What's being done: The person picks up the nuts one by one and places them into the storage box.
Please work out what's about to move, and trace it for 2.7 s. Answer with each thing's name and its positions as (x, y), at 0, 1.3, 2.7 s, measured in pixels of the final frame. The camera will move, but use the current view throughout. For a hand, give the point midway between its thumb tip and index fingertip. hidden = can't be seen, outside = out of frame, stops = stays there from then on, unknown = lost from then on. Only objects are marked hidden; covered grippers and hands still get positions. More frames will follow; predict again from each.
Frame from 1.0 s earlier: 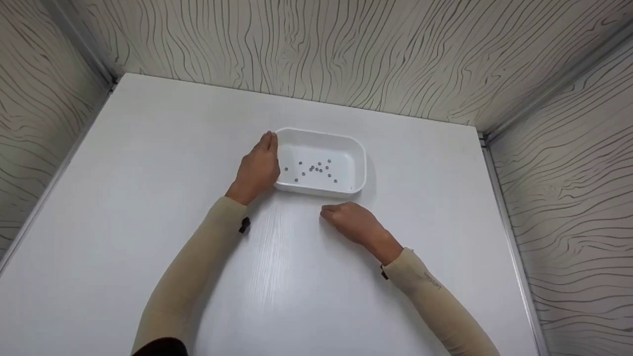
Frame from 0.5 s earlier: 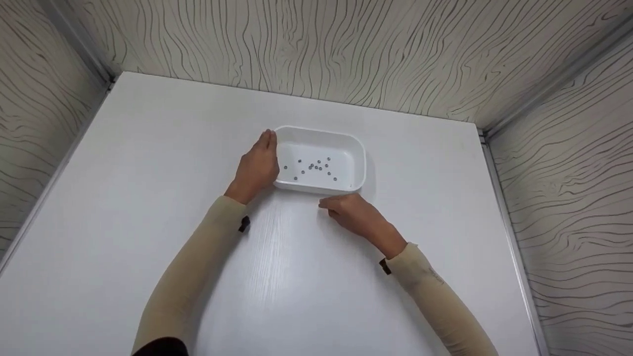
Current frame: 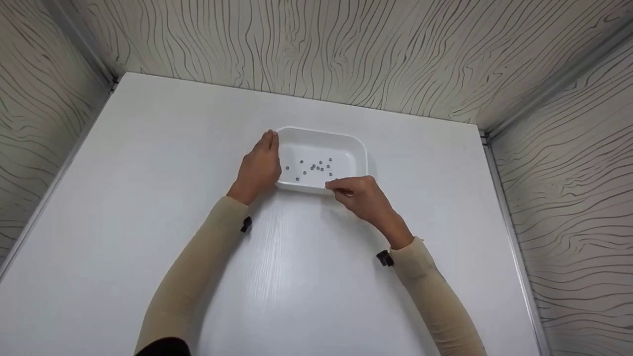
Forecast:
small metal nut: (326, 186) (320, 151) (301, 162)
right hand: (337, 198) (329, 159) (328, 156)

